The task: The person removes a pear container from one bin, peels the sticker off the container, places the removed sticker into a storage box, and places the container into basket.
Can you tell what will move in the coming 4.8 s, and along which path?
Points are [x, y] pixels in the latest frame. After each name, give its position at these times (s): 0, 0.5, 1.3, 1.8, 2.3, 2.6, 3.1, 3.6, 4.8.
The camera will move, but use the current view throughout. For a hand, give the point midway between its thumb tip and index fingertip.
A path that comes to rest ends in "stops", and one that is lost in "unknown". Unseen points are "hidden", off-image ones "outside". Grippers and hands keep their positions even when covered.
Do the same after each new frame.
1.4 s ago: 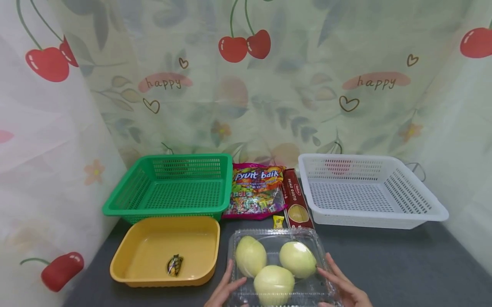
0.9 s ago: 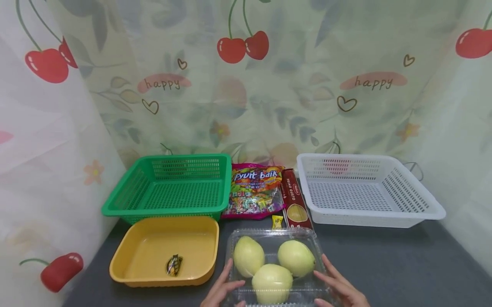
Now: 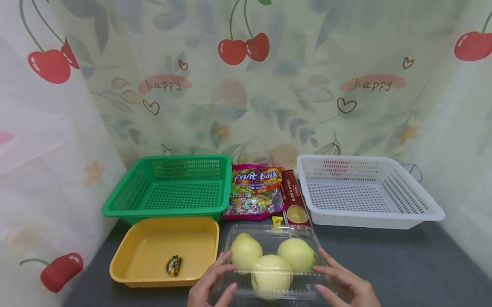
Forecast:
clear plastic container of pears: [273, 264] [268, 248] [236, 216] [223, 202] [207, 193] [199, 187] [191, 184] [184, 185] [183, 189]
left hand: [238, 268] [232, 259] [202, 229] [191, 215] [177, 200] [170, 192] [161, 185] [155, 179] [157, 176]
right hand: [310, 269] [307, 258] [277, 228] [258, 214] [239, 201] [231, 193] [221, 184] [212, 180] [208, 182]

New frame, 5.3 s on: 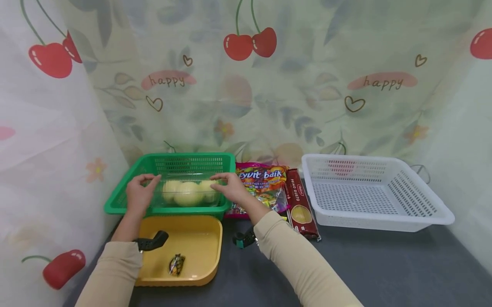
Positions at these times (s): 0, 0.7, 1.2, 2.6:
left hand: [162, 176] [169, 181] [169, 185] [167, 185]

